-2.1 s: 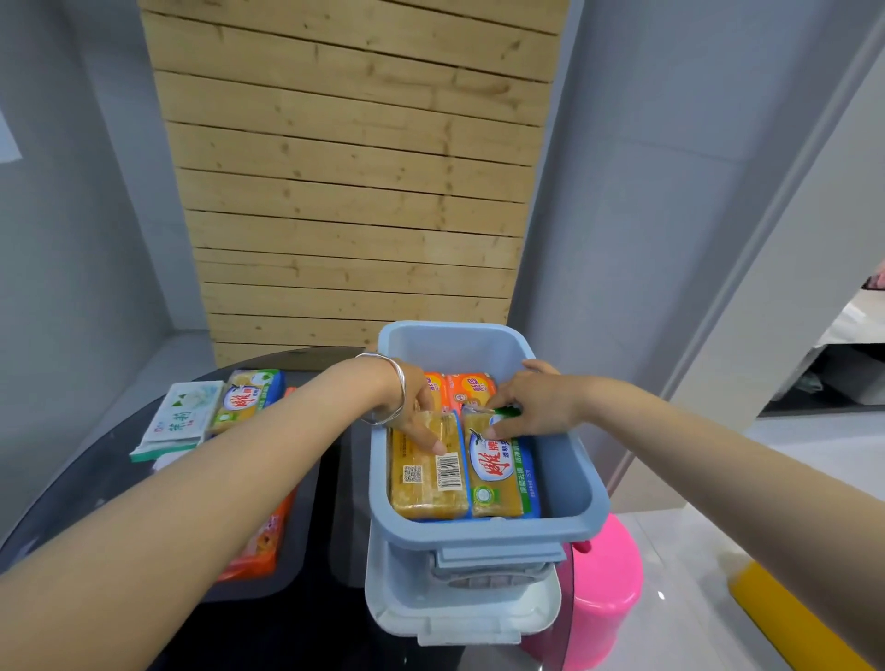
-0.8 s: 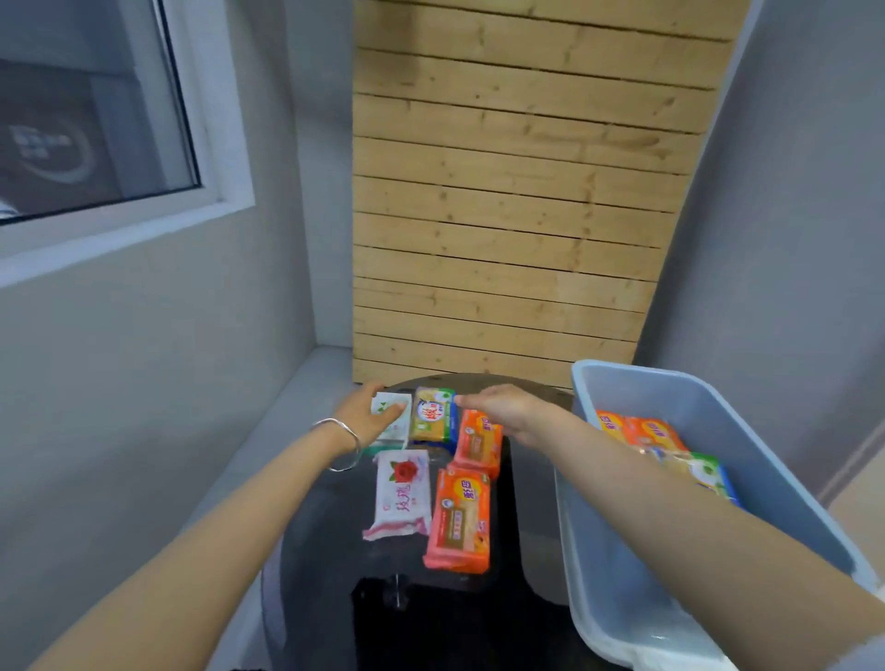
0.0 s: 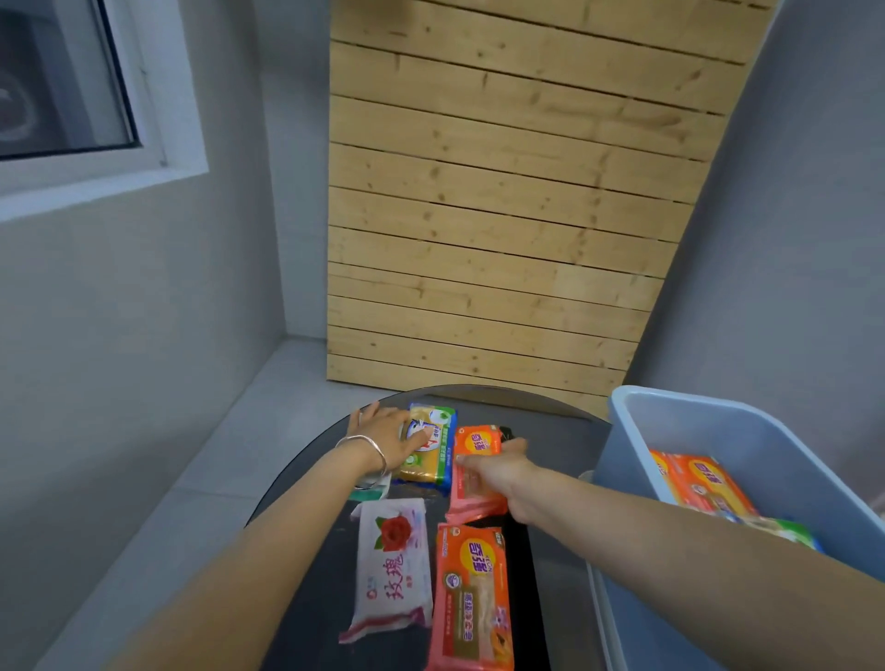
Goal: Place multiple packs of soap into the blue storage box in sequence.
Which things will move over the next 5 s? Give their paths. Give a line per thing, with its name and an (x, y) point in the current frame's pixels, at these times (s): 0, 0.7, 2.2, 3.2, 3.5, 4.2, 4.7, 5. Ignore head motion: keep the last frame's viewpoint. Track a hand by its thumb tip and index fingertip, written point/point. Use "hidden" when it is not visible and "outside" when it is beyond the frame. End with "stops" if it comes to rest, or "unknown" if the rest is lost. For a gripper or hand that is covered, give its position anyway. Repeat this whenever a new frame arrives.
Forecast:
yellow soap pack with blue and green edge: (429, 444) (512, 328) (720, 417) (755, 430) (747, 449) (731, 456) (760, 476) (760, 476)
orange soap pack: (477, 472) (571, 373) (702, 490) (702, 490) (706, 482) (706, 490) stops
left hand: (427, 428)/(409, 413) (513, 316)/(479, 290) (722, 396)/(673, 371) (708, 400)/(692, 388) (690, 445)/(661, 462) (681, 447)/(661, 463) (607, 444)/(602, 407) (416, 502)/(401, 478)
right hand: (458, 458)/(501, 448) (575, 359)/(587, 336) (774, 425)/(745, 346) (755, 413)/(761, 363) (738, 430)/(737, 386) (729, 482)/(720, 440) (717, 448)/(675, 413) (481, 548)/(482, 523)

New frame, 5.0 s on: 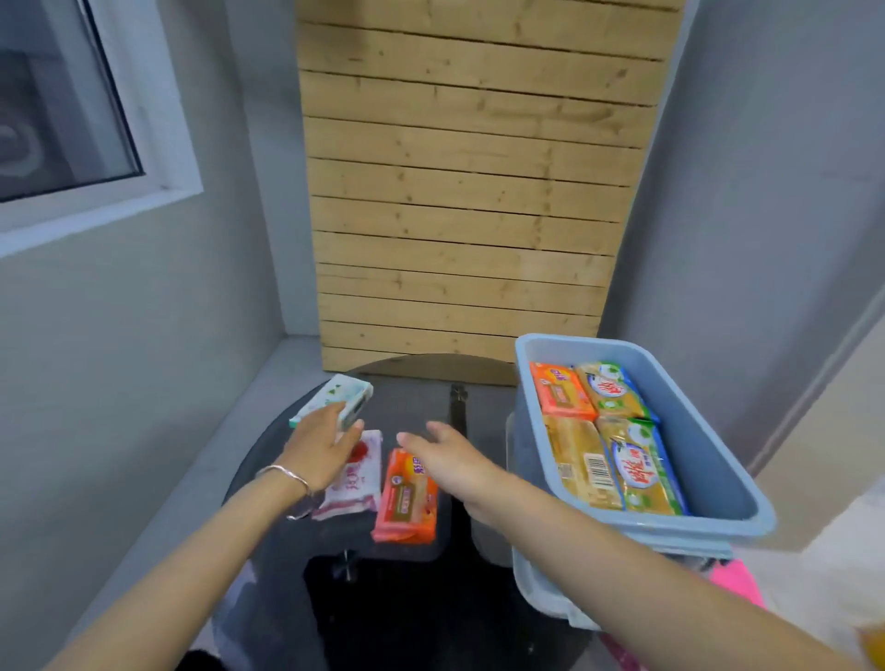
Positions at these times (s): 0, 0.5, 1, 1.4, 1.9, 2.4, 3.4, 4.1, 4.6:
orange soap pack: (408, 497) (403, 483) (476, 374) (595, 366) (565, 378) stops
pink and white rose soap pack: (354, 476) (359, 469) (415, 352) (531, 337) (572, 344) (653, 448) stops
green and white jasmine soap pack: (335, 400) (335, 400) (335, 400) (335, 400) (335, 400) (335, 400) (335, 400) (340, 399) (419, 324)
left hand: (362, 419)/(355, 408) (355, 465)/(352, 436) (406, 357)/(412, 339) (518, 341)/(508, 319) (557, 347)/(539, 314) (659, 449)/(638, 385) (448, 385)/(433, 357) (353, 427)/(324, 411) (433, 362)/(406, 321)
right hand: (398, 435)/(410, 430) (388, 488)/(399, 454) (475, 380)/(490, 335) (595, 362)/(594, 341) (618, 327)/(603, 336) (634, 399)/(634, 407) (519, 365)/(512, 366) (411, 421)/(411, 408) (450, 316)/(442, 326)

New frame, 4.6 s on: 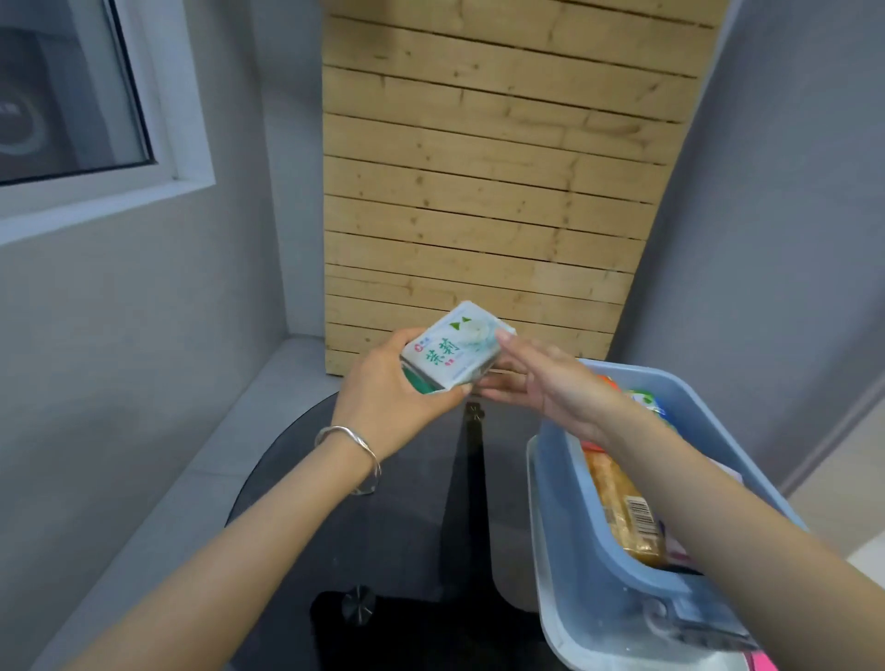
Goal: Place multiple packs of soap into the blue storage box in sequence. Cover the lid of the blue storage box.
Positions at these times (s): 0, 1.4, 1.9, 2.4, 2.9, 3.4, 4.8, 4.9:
pink and white rose soap pack: (722, 475) (722, 513) (487, 481) stops
green and white jasmine soap pack: (455, 346) (634, 495) (387, 473) stops
blue storage box: (661, 505) (661, 505) (661, 505) (661, 502) (649, 471) (441, 464) (435, 491) (435, 491)
white box lid with handle: (602, 623) (602, 623) (602, 623) (602, 623) (602, 623) (602, 623) (602, 623) (601, 553)
left hand: (473, 390)/(442, 343) (688, 541)/(656, 421) (689, 522)/(653, 429) (644, 452)/(611, 419) (622, 416)/(592, 377) (410, 404)/(395, 373) (612, 531)/(539, 477) (603, 534)/(528, 481)
right hand: (489, 339)/(476, 347) (698, 556)/(660, 433) (707, 539)/(663, 447) (732, 472)/(692, 437) (726, 435)/(683, 383) (491, 426)/(474, 388) (695, 574)/(700, 532) (675, 575)/(677, 533)

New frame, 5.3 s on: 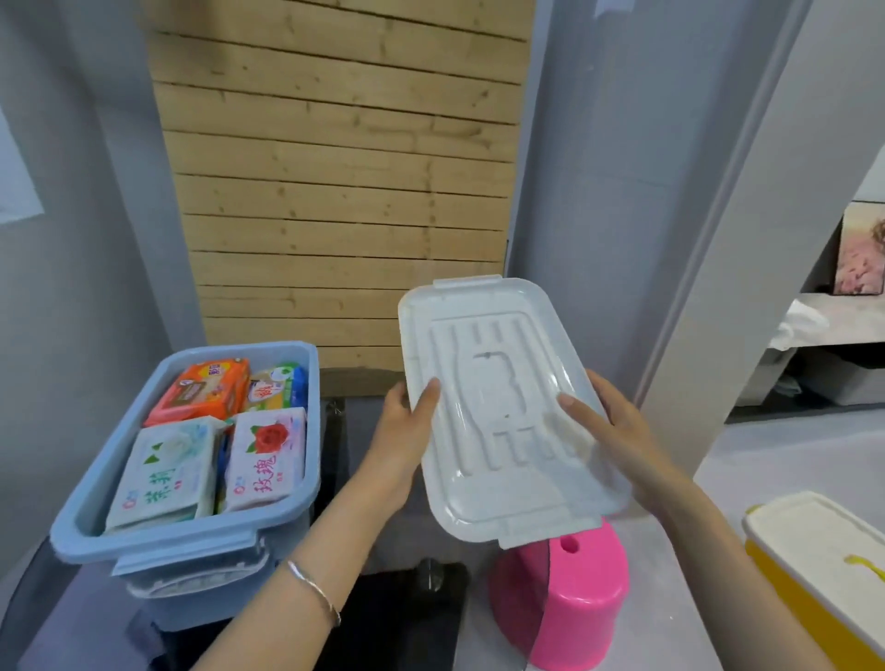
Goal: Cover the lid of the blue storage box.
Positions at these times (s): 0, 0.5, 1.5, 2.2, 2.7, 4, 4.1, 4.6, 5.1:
blue storage box: (205, 477) (205, 477) (205, 477) (212, 538) (305, 459) (324, 441) (323, 443) (327, 450) (327, 450)
white box lid with handle: (506, 410) (258, 218) (180, 419) (205, 435) (300, 387) (306, 375) stops
left hand: (436, 378)/(426, 371) (237, 212)/(303, 219) (138, 401)/(158, 395) (162, 409)/(184, 425) (270, 396)/(268, 416) (235, 386)/(230, 400) (238, 400)/(223, 420) (206, 390)/(205, 384) (193, 387)/(204, 371)
right hand: (557, 396)/(556, 368) (275, 271)/(309, 202) (294, 386)/(272, 373) (305, 407)/(302, 415) (392, 414)/(390, 430) (427, 377)/(437, 358) (423, 365)/(434, 352) (292, 376)/(308, 348) (294, 377)/(308, 348)

